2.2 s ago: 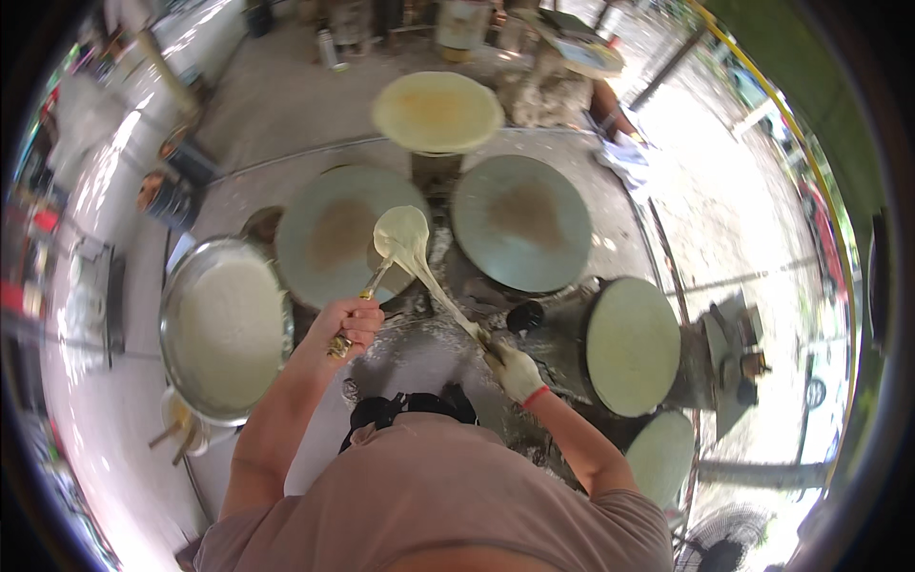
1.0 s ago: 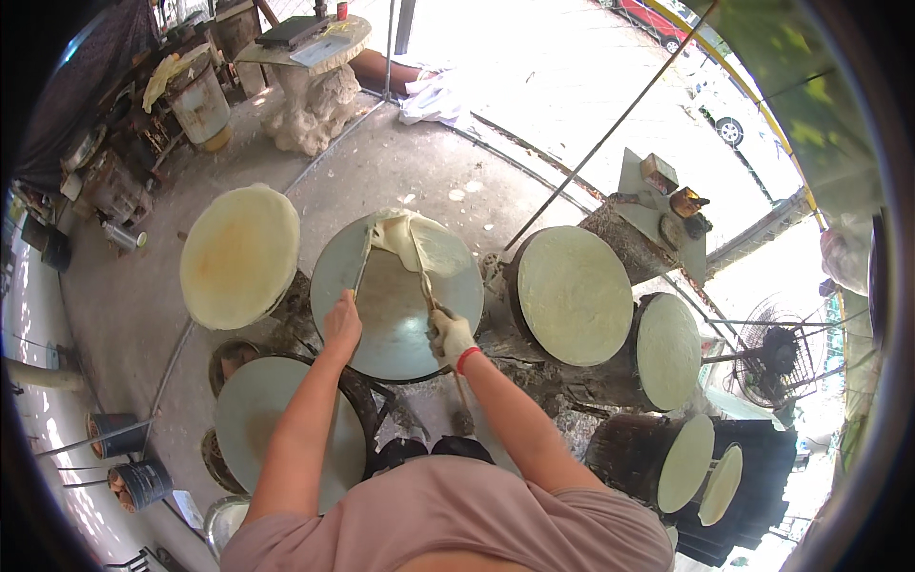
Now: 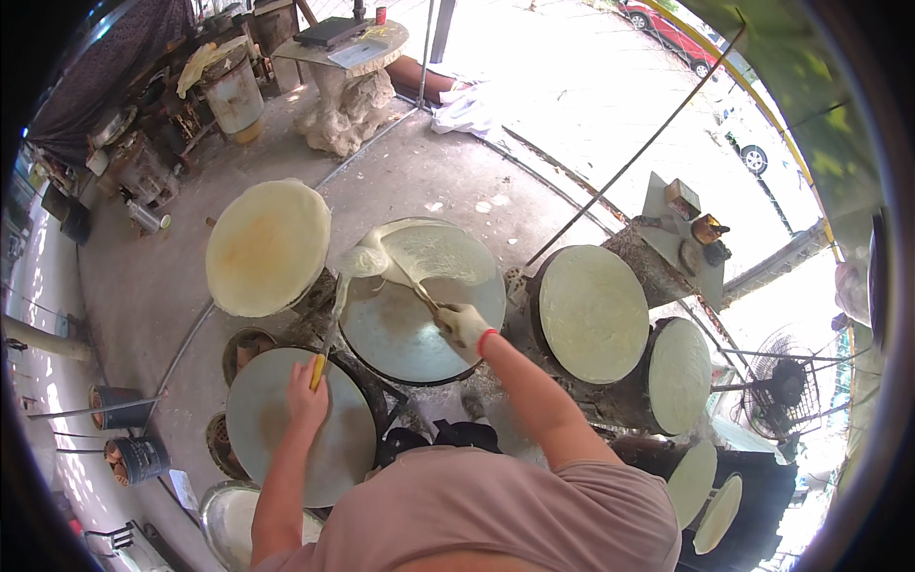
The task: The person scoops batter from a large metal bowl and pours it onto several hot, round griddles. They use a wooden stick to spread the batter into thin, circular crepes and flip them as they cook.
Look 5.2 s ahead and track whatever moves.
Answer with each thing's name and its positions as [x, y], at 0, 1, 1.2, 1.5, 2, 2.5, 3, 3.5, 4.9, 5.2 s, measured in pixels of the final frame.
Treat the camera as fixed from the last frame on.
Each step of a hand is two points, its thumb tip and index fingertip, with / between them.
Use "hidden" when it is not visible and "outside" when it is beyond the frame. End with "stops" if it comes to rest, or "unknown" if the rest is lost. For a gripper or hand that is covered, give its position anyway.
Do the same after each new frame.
long-handled metal ladle: [336, 315] [327, 358] [328, 373] [381, 384] [404, 418] [403, 421] [277, 487] [297, 511] [441, 444] [417, 439]
flat wooden spreading stick: [433, 306] [433, 307] [439, 281] [489, 277] [465, 296] [489, 347] [416, 409] [414, 404] [491, 313] [498, 349]
left hand: [320, 379]/[315, 357] [359, 397]/[357, 394] [365, 407]/[362, 406] [404, 439]/[393, 434] [433, 474]/[420, 467] [424, 473]/[409, 466] [319, 528]/[320, 519] [326, 551]/[328, 536] [458, 490]/[456, 478] [434, 482]/[432, 471]
right hand: [448, 313]/[444, 309] [451, 301]/[448, 305] [447, 292]/[449, 300] [479, 287]/[480, 289] [468, 302]/[473, 309] [509, 358]/[507, 361] [407, 414]/[408, 410] [411, 412]/[411, 412] [495, 326]/[493, 317] [494, 350]/[492, 339]

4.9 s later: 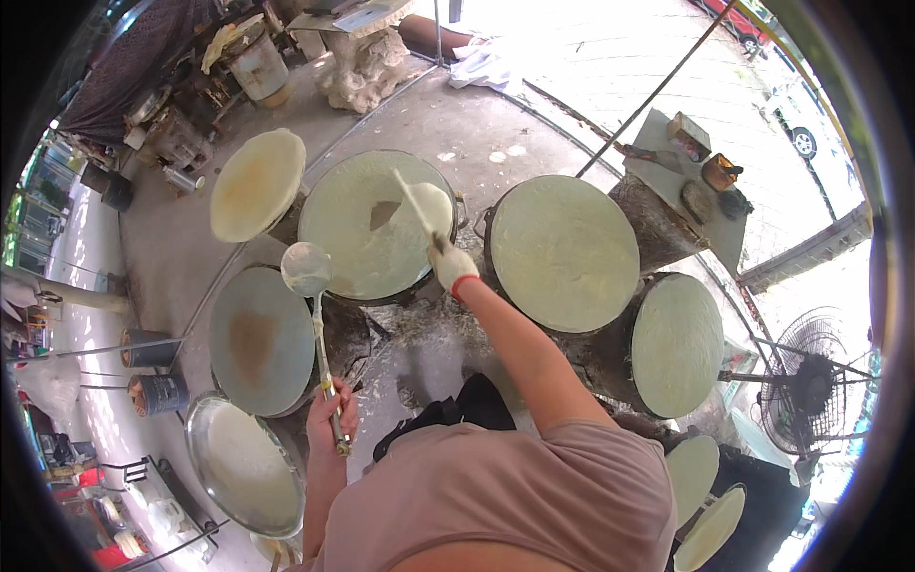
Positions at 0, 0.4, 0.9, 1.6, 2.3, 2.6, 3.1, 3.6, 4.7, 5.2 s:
long-handled metal ladle: [320, 343] [314, 341] [338, 338] [360, 303] [275, 343] [258, 331] [238, 330] [221, 352] [204, 413] [229, 431]
flat wooden spreading stick: [435, 239] [440, 276] [449, 240] [426, 304] [406, 303] [353, 310] [310, 335] [284, 341] [272, 344] [270, 325]
left hand: [329, 396]/[333, 384] [322, 388]/[325, 378] [342, 375]/[348, 371] [381, 330]/[377, 331] [298, 382]/[300, 382] [283, 366]/[284, 366] [245, 363]/[239, 354] [227, 390]/[217, 369] [226, 434]/[226, 427] [257, 452]/[254, 449]
right hand: [436, 252]/[441, 244] [432, 276]/[436, 266] [446, 245]/[445, 242] [429, 311]/[425, 311] [409, 315]/[407, 301] [362, 325]/[359, 311] [307, 343]/[312, 331] [284, 350]/[289, 340] [280, 341]/[288, 338] [269, 331]/[277, 333]

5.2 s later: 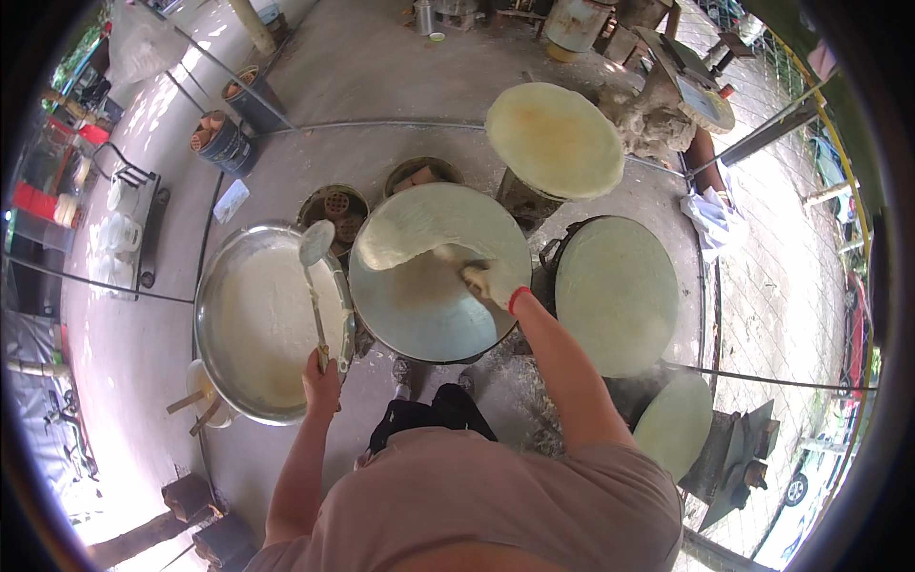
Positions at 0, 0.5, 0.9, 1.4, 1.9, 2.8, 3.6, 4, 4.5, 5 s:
long-handled metal ladle: [316, 312] [368, 380] [374, 393] [328, 378] [219, 404] [301, 426] [372, 416] [349, 406] [372, 402] [386, 410]
flat wooden spreading stick: [466, 269] [451, 298] [459, 326] [465, 377] [366, 371] [475, 369] [514, 311] [494, 342] [492, 322] [512, 299]
left hand: [332, 362]/[327, 351] [366, 436]/[358, 418] [372, 448]/[365, 431] [318, 441]/[310, 425] [236, 449]/[238, 436] [314, 471]/[317, 459] [370, 464]/[376, 452] [347, 452]/[351, 440] [368, 443]/[373, 434] [388, 436]/[388, 444]
right hand: [463, 275]/[461, 280] [465, 301]/[466, 304] [471, 327]/[471, 331] [467, 396]/[465, 405] [366, 370]/[374, 368] [468, 379]/[470, 376] [511, 319]/[514, 313] [491, 350]/[495, 335] [492, 329]/[493, 320] [498, 300]/[496, 299]

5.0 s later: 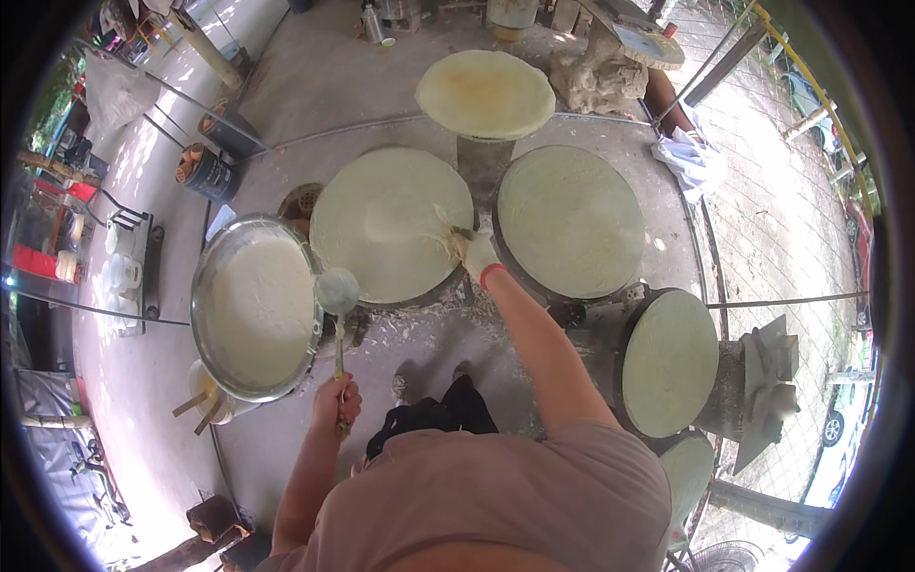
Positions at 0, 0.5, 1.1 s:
long-handled metal ladle: [340, 347] [350, 301] [334, 368]
flat wooden spreading stick: [460, 240] [408, 317] [453, 397]
left hand: [345, 375]/[347, 383] [364, 327]/[366, 330] [326, 390]/[323, 396]
right hand: [445, 242]/[446, 244] [414, 321]/[410, 325] [447, 419]/[449, 409]

